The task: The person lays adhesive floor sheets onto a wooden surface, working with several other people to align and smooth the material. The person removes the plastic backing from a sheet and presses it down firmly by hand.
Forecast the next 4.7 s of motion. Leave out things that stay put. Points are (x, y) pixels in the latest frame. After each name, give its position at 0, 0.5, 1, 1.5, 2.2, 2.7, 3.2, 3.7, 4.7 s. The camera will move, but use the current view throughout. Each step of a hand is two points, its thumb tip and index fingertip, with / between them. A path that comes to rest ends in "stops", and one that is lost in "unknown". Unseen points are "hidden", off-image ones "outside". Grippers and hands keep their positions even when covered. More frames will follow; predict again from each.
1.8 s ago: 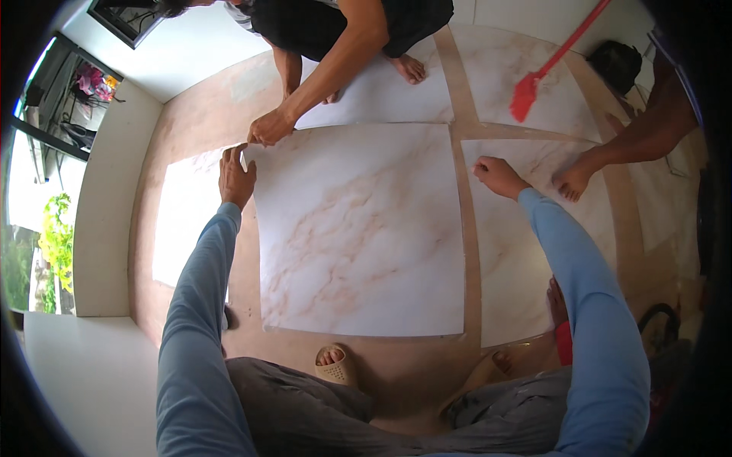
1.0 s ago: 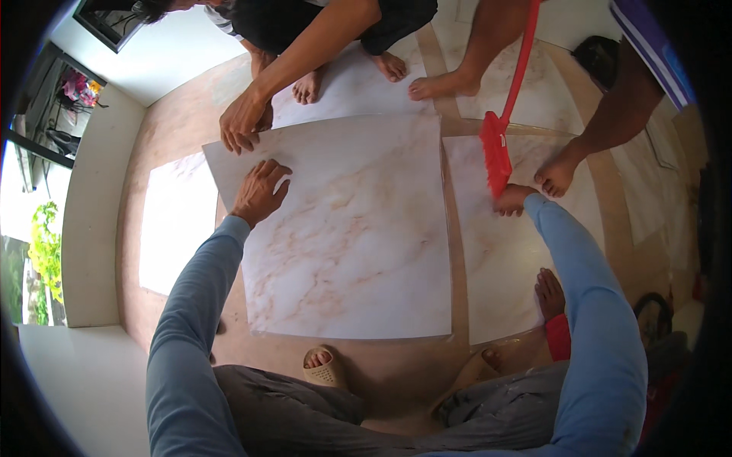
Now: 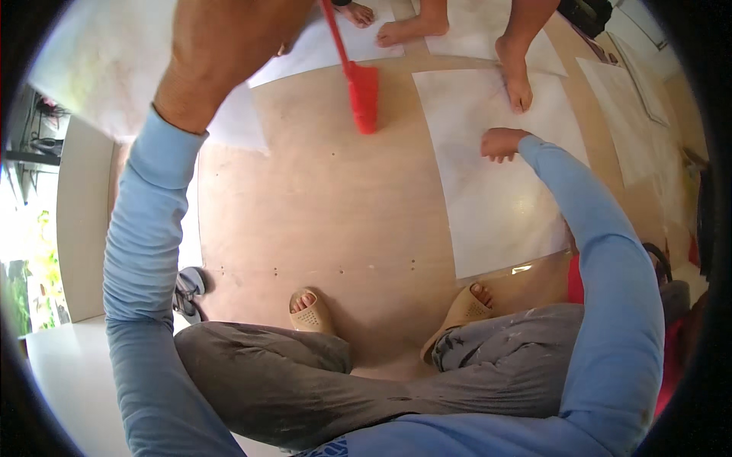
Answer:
marble-patterned adhesive floor sheet: (137, 69) (115, 61) stops
left hand: outside outside (441, 210)/(471, 208) (443, 380)/(445, 369) (416, 396)/(406, 380) (408, 371)/(402, 353) (395, 364)/(393, 349) (399, 333)/(394, 318) (201, 145)/(203, 154)
right hand: (483, 155)/(490, 158) (502, 138)/(510, 146) (528, 156)/(536, 160) (530, 151)/(538, 157) (533, 161)/(539, 166) (533, 158)/(539, 164) (537, 157)/(543, 162) (535, 168)/(541, 172) (495, 154)/(501, 161)

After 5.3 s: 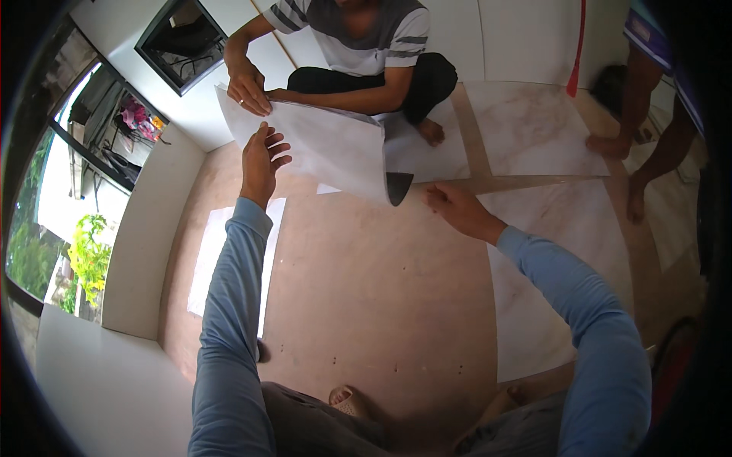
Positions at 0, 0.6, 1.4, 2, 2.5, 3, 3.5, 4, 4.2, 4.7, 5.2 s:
marble-patterned adhesive floor sheet: (326, 146) (314, 130) (306, 159) (320, 161) (338, 167) (335, 172) (337, 186) (351, 176) (354, 168) (359, 174) (342, 189)
left hand: (264, 123)/(276, 131) (264, 141)/(258, 148) (283, 138)/(279, 132) (287, 140)/(284, 138) (303, 146)/(302, 143) (305, 150)/(303, 147) (208, 198)/(211, 190) (221, 203)/(225, 201) (233, 218)/(233, 216) (281, 255)/(277, 237) (293, 259)/(289, 253)
right hand: (423, 201)/(429, 204) (405, 137)/(415, 119) (392, 108)/(394, 104) (403, 108)/(397, 77) (427, 108)/(427, 95) (429, 114)/(431, 110) (425, 105)/(429, 101) (420, 61)/(424, 56) (417, 49)/(420, 43) (409, 53)/(409, 46) (423, 52)/(426, 46)

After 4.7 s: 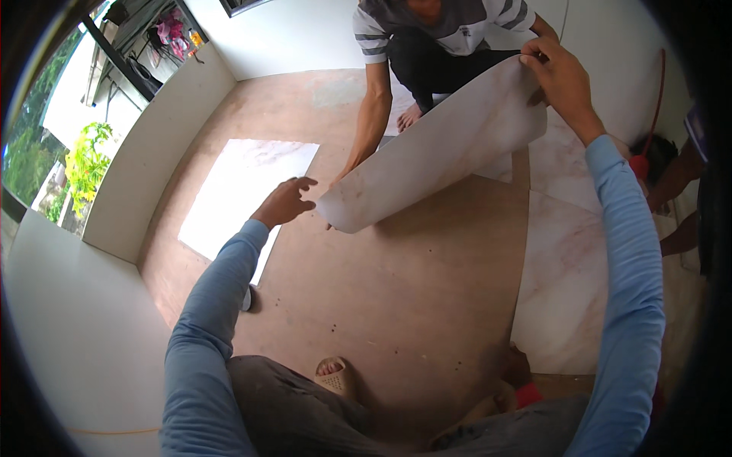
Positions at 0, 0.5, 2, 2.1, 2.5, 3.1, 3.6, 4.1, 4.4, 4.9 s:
marble-patterned adhesive floor sheet: (440, 146) (444, 154) (446, 159) (446, 160) (452, 164) (434, 116) (435, 179) (441, 197) (440, 188) (432, 207)
left hand: (314, 203)/(313, 184) (322, 211)/(318, 204) (329, 223)/(328, 221) (335, 227)/(333, 225) (330, 216)/(327, 215) (245, 97)/(247, 96) (211, 55)/(208, 57) (272, 93)/(269, 93) (245, 73)/(244, 72) (265, 96)/(263, 78)
right hand: (529, 58)/(529, 52) (538, 63)/(540, 58) (543, 57)/(545, 51) (539, 56)/(541, 50) (558, 71)/(560, 67) (600, 50)/(601, 48) (614, 75)/(616, 79) (587, 136)/(589, 134) (584, 114)/(583, 113) (572, 134)/(570, 122)

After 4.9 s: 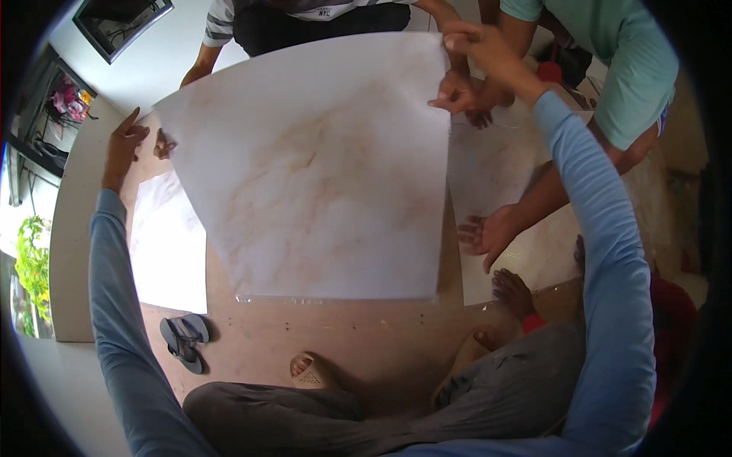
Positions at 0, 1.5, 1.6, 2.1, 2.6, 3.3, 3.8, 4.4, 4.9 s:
marble-patterned adhesive floor sheet: (320, 171) (339, 221) (336, 220) (327, 216) (331, 213) stops
clear plastic backing film: (332, 300) (336, 318) (335, 311) (337, 316) (338, 317) (336, 307) stops
left hand: (142, 128)/(138, 113) (223, 281)/(226, 277) (210, 277)/(213, 278) (187, 261)/(194, 259) (198, 258)/(205, 257) (198, 253)/(205, 251) stops
right hand: (445, 46)/(442, 37) (447, 219)/(451, 233) (446, 215)/(451, 230) (441, 201)/(446, 216) (446, 202)/(446, 213) (446, 194)/(448, 206) stops

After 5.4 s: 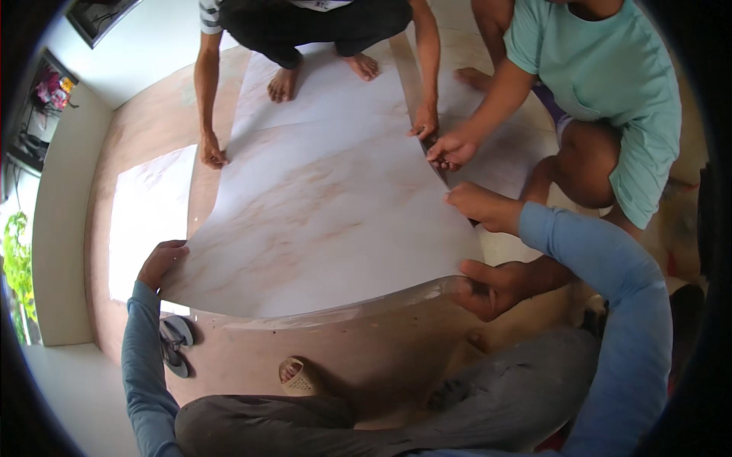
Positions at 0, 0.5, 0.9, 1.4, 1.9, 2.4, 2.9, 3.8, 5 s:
marble-patterned adhesive floor sheet: (326, 213) (324, 210) (323, 210) (322, 210) (321, 206) (320, 206) (321, 207) (322, 211) (315, 91)
clear plastic backing film: (332, 315) (333, 313) (333, 313) (330, 311) (328, 303) (327, 301) (328, 301) (326, 300) (318, 165)
left hand: (184, 250)/(189, 246) (186, 249)/(192, 245) (186, 246)/(192, 243) (184, 245)/(189, 241) (181, 243)/(187, 239) (181, 241)/(186, 236) (183, 239)/(188, 236) (179, 239)/(182, 233) (187, 59)/(194, 27)
right hand: (447, 202)/(449, 214) (444, 196)/(447, 213) (444, 194)/(445, 211) (443, 195)/(444, 210) (444, 193)/(445, 207) (443, 191)/(445, 207) (443, 192)/(443, 205) (441, 192)/(441, 207) (471, 52)/(465, 58)

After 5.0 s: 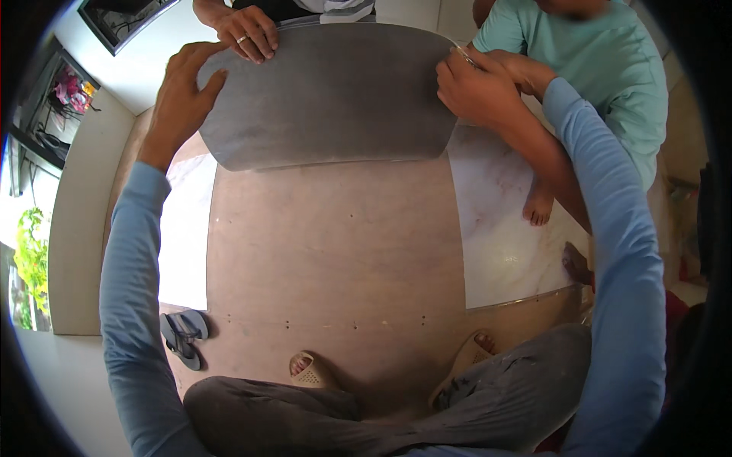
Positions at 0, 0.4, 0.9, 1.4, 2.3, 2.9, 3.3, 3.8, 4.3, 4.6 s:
clear plastic backing film: (332, 167) (343, 162) (344, 160) (343, 160) (357, 166) (347, 171) (343, 190) (347, 219) (342, 229) (352, 230)
left hand: (217, 70)/(221, 43) (248, 63)/(248, 53) (253, 194)/(253, 198) (262, 172)/(262, 176) (282, 164)/(284, 166) (266, 187)/(270, 190) (260, 214)/(264, 214) (254, 217)/(259, 224) (252, 216)/(258, 226) (256, 222)/(262, 231)
right hand: (469, 62)/(465, 68) outside/(450, 11) (430, 163)/(434, 167) (424, 164)/(424, 170) (428, 174)/(428, 179) (437, 180)/(440, 186) (444, 203)/(448, 210) (450, 198)/(452, 203) (469, 228)/(476, 228) (452, 245)/(458, 239)

